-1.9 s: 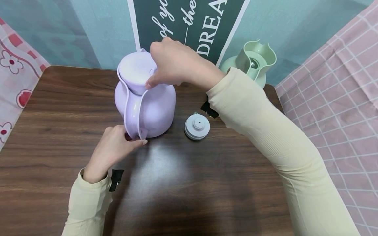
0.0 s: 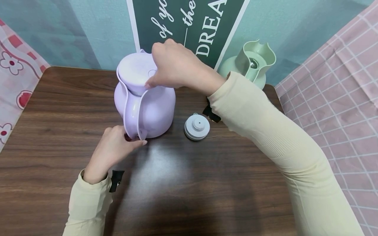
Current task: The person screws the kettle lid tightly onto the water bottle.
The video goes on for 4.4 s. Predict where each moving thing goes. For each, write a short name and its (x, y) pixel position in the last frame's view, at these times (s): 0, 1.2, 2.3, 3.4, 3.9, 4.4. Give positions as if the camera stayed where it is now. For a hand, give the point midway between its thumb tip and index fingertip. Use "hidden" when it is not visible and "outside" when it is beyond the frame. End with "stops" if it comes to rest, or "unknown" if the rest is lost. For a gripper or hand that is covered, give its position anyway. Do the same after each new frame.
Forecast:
right hand: (154, 76) (147, 75) (147, 78) (146, 76) stops

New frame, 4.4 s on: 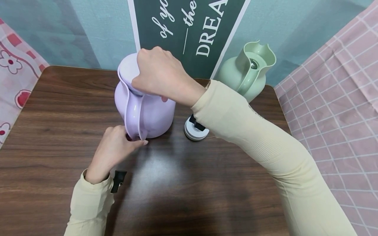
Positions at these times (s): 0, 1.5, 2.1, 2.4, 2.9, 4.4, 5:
right hand: (145, 76) (148, 78) (172, 83) (178, 88) (181, 102) (173, 114) (173, 115)

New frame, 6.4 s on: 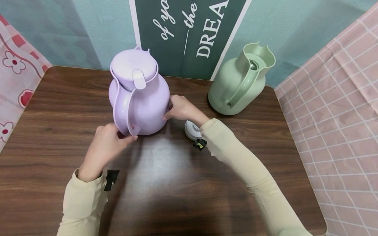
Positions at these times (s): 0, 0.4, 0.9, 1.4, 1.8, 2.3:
purple thermos kettle: (139, 102) (136, 99) (130, 97) (126, 94) stops
purple kettle lid: (134, 67) (129, 65) (122, 61) (118, 58) stops
left hand: (133, 135) (129, 134) (123, 130) (119, 127) stops
right hand: (167, 112) (164, 111) (159, 106) (156, 105) (156, 110) (155, 109)

